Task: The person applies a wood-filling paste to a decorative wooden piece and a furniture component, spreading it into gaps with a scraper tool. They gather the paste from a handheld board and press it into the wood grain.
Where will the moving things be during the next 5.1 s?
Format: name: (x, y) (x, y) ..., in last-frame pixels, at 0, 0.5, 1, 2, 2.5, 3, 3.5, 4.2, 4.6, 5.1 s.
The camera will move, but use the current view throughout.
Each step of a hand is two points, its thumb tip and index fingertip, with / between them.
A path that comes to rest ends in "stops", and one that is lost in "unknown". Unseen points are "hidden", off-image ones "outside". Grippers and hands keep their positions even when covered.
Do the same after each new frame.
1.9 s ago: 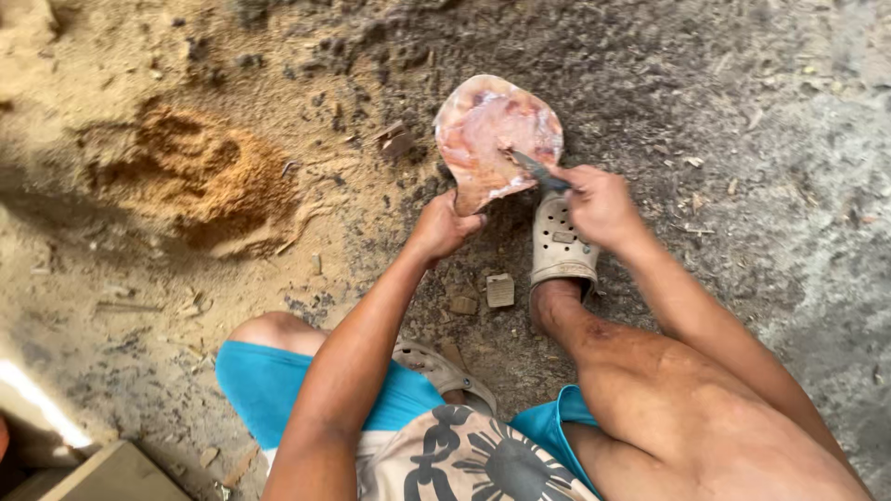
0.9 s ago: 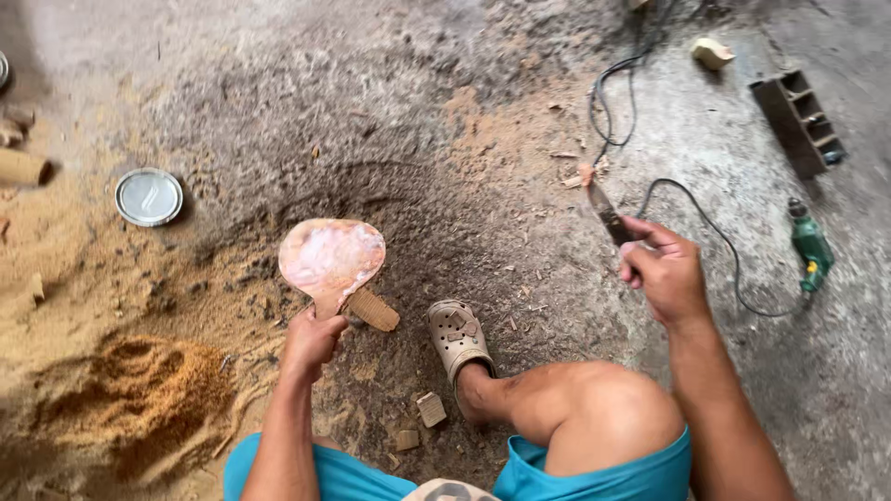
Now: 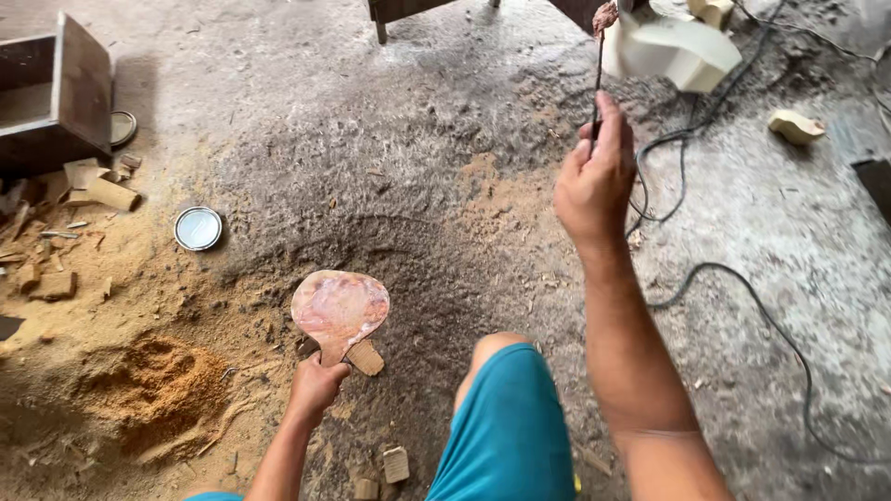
paste-smeared wooden paddle board: (340, 312) (340, 210) (406, 198) (505, 163) (503, 167) (493, 158) (492, 156) (485, 153) stops
black-handled scraper knife: (597, 95) (610, 69) (605, 59) (620, 79) (630, 43) (633, 53) (612, 57) (617, 34) (605, 38) (585, 9)
left hand: (347, 370)/(341, 359) (338, 292)/(324, 272) (387, 271)/(381, 259) (476, 216)/(474, 211) (471, 218)/(471, 214) (465, 213)/(465, 207) (466, 212)/(467, 205) (460, 208)/(460, 203) stops
right hand: (590, 141)/(603, 92) (596, 132)/(609, 87) (589, 129)/(603, 91) (624, 110)/(633, 88) (644, 89)/(640, 62) (640, 82)/(643, 61) (624, 89)/(626, 62) (637, 79)/(627, 50) (623, 81)/(621, 48) (604, 35)/(602, 17)

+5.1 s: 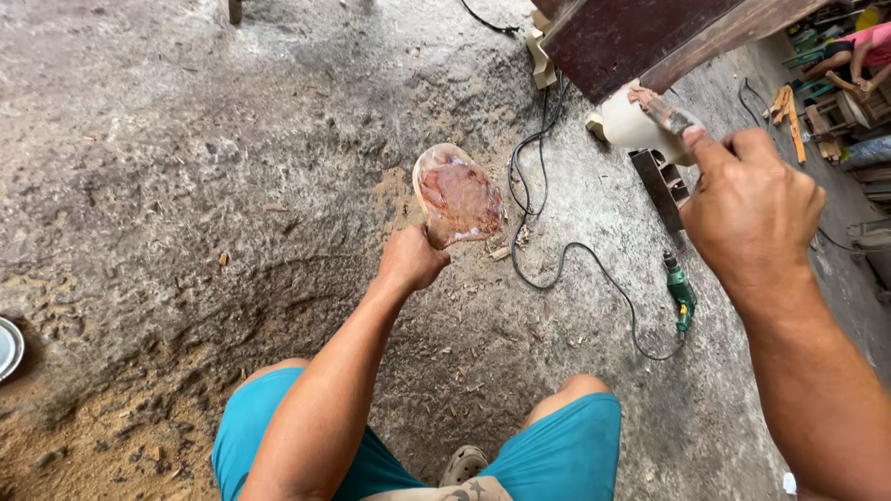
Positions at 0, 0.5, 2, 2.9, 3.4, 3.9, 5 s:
black-handled scraper knife: (675, 122) (665, 120) (685, 115) (690, 85) (684, 98) (689, 84) (672, 89)
right hand: (704, 156)/(694, 135) (702, 159)/(686, 136) (737, 146)/(717, 130) (729, 135)/(716, 93) (711, 133)/(708, 120) (722, 119)/(727, 97) (714, 106)/(706, 95)

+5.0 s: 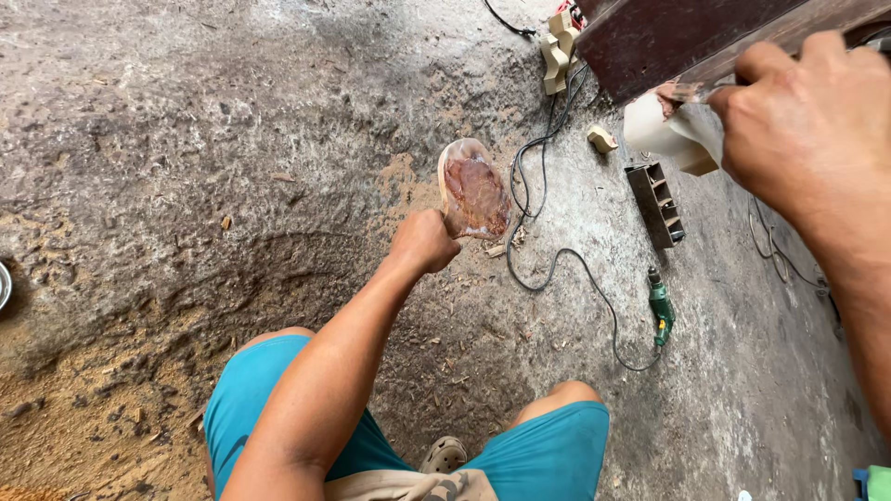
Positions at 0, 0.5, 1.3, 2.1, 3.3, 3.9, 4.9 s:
paste-smeared wooden paddle board: (473, 192) (471, 196) (495, 190) (500, 200) (495, 209) stops
black-handled scraper knife: (703, 93) (709, 94) (716, 88) (715, 127) (672, 149) (690, 166) (719, 115)
left hand: (447, 248)/(445, 248) (444, 248)/(437, 247) (465, 253)/(452, 244) (463, 257)/(454, 249) (463, 264)/(453, 258) stops
right hand: (742, 113)/(735, 103) (748, 115)/(750, 110) (753, 112)/(761, 110) (738, 171)/(720, 154) (666, 180)/(668, 169) (709, 202)/(706, 177) (731, 177)/(720, 156)

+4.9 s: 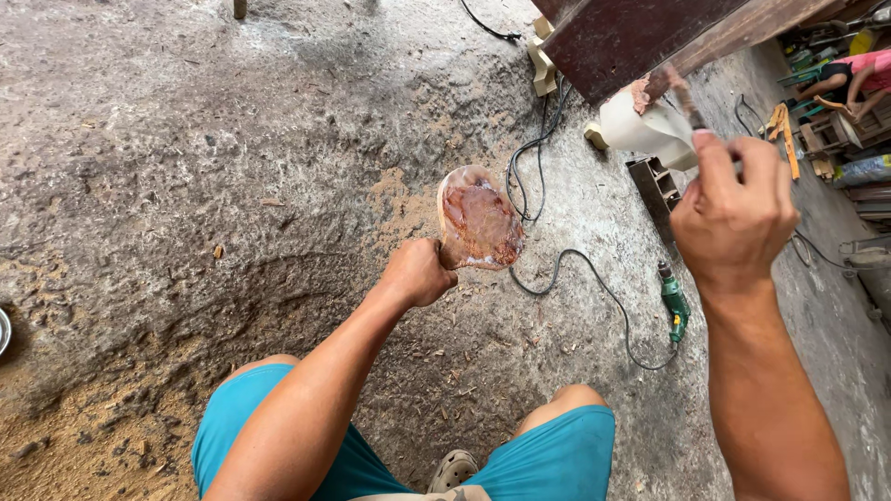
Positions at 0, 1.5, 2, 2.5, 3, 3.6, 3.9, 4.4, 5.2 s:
black-handled scraper knife: (692, 114) (649, 141) (654, 138) (631, 157) (658, 131) (661, 121) (644, 125) (620, 138) (621, 157)
right hand: (711, 177)/(697, 156) (655, 185)/(653, 162) (657, 195)/(662, 160) (644, 203)/(641, 173) (674, 176)/(695, 138) (661, 165)/(688, 129) (640, 179)/(669, 136) (611, 198)/(641, 150) (608, 209)/(626, 170)

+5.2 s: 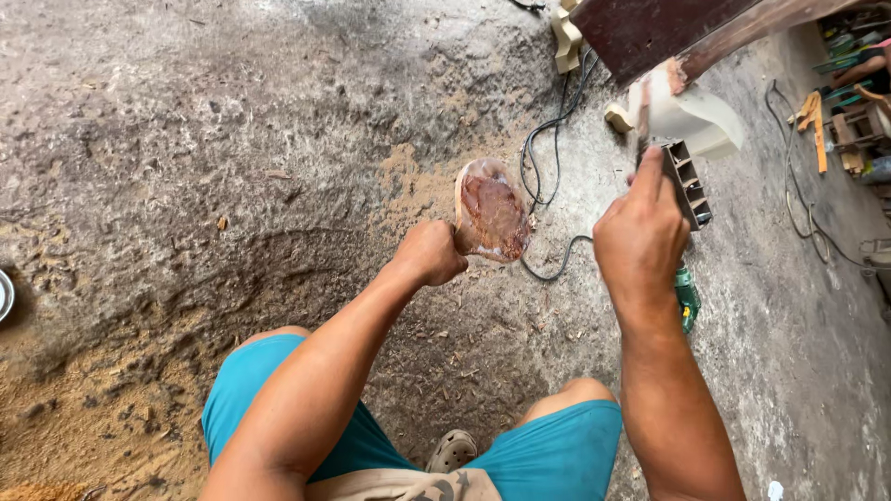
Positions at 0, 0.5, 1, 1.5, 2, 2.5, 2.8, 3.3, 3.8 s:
paste-smeared wooden paddle board: (491, 213) (489, 212) (485, 195) (476, 190) (475, 207) (460, 189) (476, 209) (467, 204) (483, 211)
black-handled scraper knife: (643, 136) (633, 119) (546, 230) (522, 271) (493, 267) (508, 279) (509, 262) (495, 271) (517, 263)
left hand: (455, 263)/(456, 259) (455, 262)/(453, 260) (457, 255)/(448, 242) (464, 260)/(452, 246) (472, 269)/(461, 267) (457, 259)/(447, 255) (469, 278)/(460, 265) (457, 267)/(449, 260) (458, 277)/(452, 263)
right hand: (627, 192)/(648, 151) (621, 182)/(642, 144) (559, 255)/(559, 228) (525, 290)/(525, 268) (497, 293)/(505, 265) (515, 300)/(510, 281) (513, 285)/(507, 268) (505, 285)/(501, 274) (525, 284)/(521, 267)

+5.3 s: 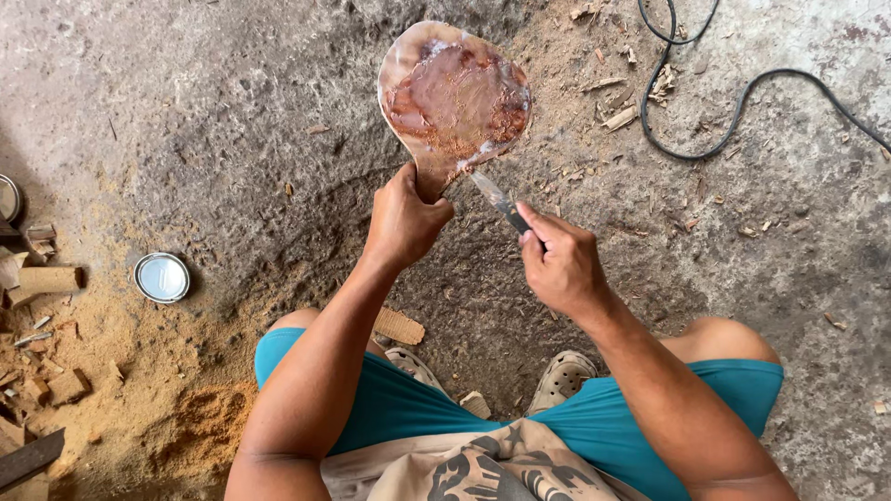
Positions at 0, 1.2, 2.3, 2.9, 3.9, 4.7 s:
paste-smeared wooden paddle board: (451, 103) (470, 205) (453, 220) (445, 221) (448, 221) (453, 220)
black-handled scraper knife: (507, 209) (573, 162) outside outside outside outside
left hand: (441, 205)/(429, 191) (420, 239)/(425, 237) (415, 246)/(429, 232) (408, 246)/(420, 233) (417, 238)/(430, 223) (424, 236)/(437, 216)
right hand: (528, 229)/(522, 200) (590, 184)/(584, 152) outside outside outside outside

